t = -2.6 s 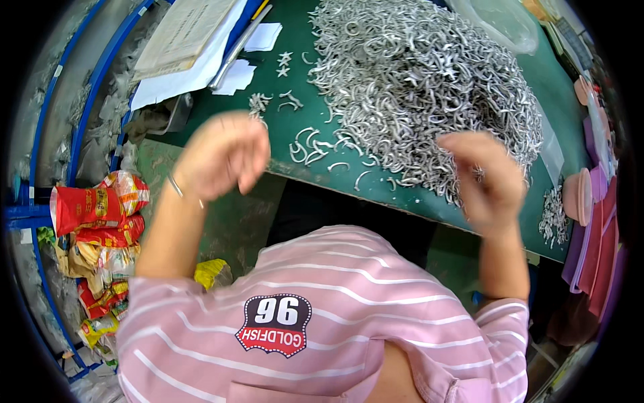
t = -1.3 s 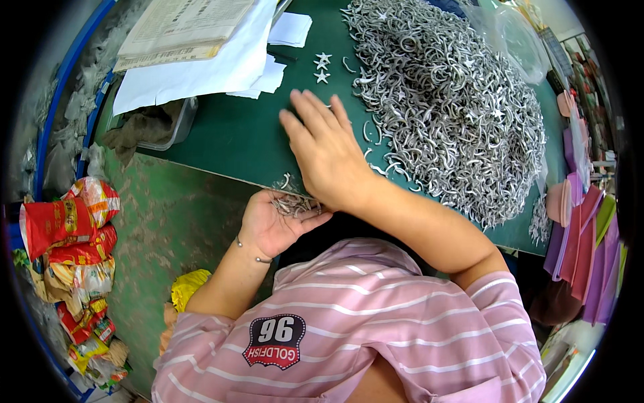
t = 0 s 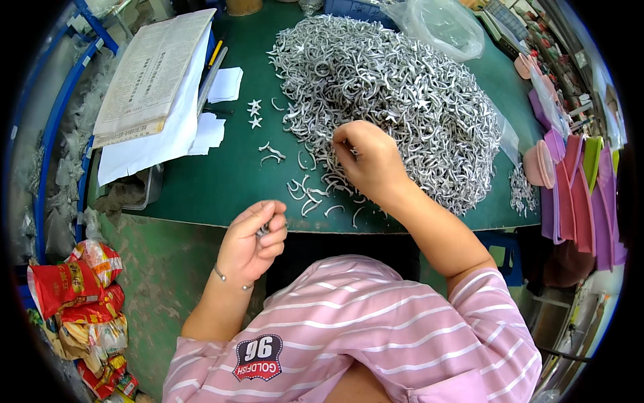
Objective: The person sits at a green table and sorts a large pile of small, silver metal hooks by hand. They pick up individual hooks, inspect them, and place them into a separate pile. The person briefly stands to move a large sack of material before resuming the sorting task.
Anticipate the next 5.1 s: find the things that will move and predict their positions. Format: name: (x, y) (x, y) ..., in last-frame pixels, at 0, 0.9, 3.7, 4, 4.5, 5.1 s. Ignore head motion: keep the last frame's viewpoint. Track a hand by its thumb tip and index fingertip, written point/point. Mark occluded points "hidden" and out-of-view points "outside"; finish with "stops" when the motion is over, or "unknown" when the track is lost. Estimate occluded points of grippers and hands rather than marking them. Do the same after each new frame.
bunch of small silver metal pieces: (264, 229) (290, 175) hidden hidden hidden hidden
curved silver metal hook: hidden (327, 169) (359, 216) (358, 215) (359, 218) (355, 223)
left hand: (266, 204)/(279, 209) (312, 162)/(310, 164) (245, 371)/(250, 377) (345, 235)/(343, 212) (349, 226)/(350, 212) (345, 224)/(340, 207)
right hand: (338, 143)/(337, 139) (340, 161)/(330, 160) (370, 221)/(370, 214) (368, 218)/(370, 214) (367, 228)/(377, 224) (362, 229)/(370, 221)

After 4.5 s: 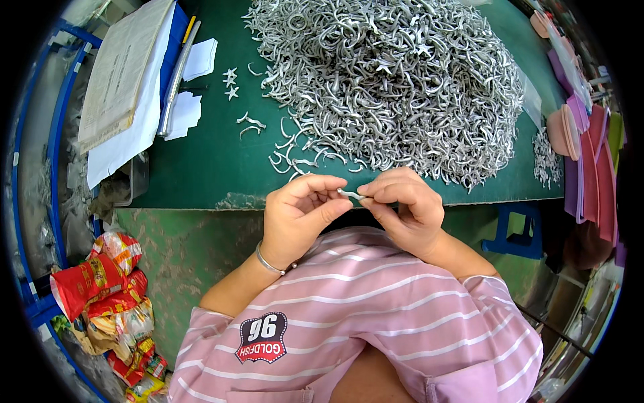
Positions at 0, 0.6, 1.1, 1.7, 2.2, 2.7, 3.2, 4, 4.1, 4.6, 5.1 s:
curved silver metal hook: (350, 193) (347, 199) (349, 195) (269, 173) (215, 159) stops
curved silver metal hook: hidden hidden hidden hidden hidden (317, 160) (323, 167) (328, 171) (328, 172) (327, 174) (212, 175)
left hand: (343, 201)/(343, 184) (339, 199)/(333, 177) (337, 199)/(330, 187) (213, 157)/(210, 149) (292, 160)/(290, 155) (307, 166)/(305, 157) (321, 181)/(315, 163) (314, 173)/(313, 163) (314, 172)/(312, 163) (310, 171)/(312, 161) (202, 161)/(203, 156)
right hand: (364, 203)/(375, 199) (360, 204)/(366, 196) (359, 203)/(370, 186) (362, 200)/(360, 197) (356, 194)/(355, 187) (330, 171)/(334, 160) (334, 185)/(336, 180) (334, 179)/(345, 170) (333, 179)/(345, 169) (332, 182)/(346, 174) (346, 183)/(345, 180)

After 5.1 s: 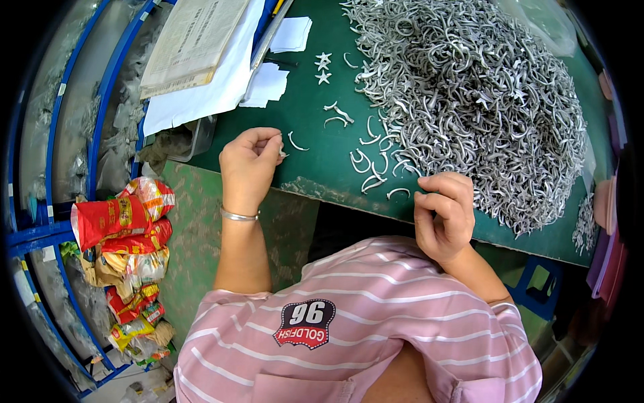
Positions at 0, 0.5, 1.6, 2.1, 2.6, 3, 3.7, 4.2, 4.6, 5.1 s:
curved silver metal hook: (283, 153) hidden (288, 135) stops
thin curved silver metal hook: (335, 119) (335, 119) (381, 156) (386, 159) (393, 170) (394, 173) (359, 132) (333, 105) stops
wavy silver metal hook: (340, 112) (340, 112) (340, 112) (340, 112) (340, 112) (340, 112) (349, 121) (395, 163) (399, 169) (402, 171)
left hand: (275, 136)/(276, 131) (297, 146)/(297, 135) (368, 159)/(367, 156) (373, 164)/(372, 159) (380, 175)/(383, 169) (377, 180)/(386, 174) (336, 120)/(344, 110) (378, 168)/(381, 162) (384, 174)/(389, 169) (385, 176)/(389, 163)
right hand: (417, 199)/(422, 198) (419, 201)/(420, 198) (391, 170)/(399, 158) (396, 171)/(404, 161) (399, 175)/(404, 160) (396, 178)/(414, 159) (425, 175)/(416, 168) (400, 169)/(396, 156) (402, 172)/(398, 160) (411, 172)/(402, 159)

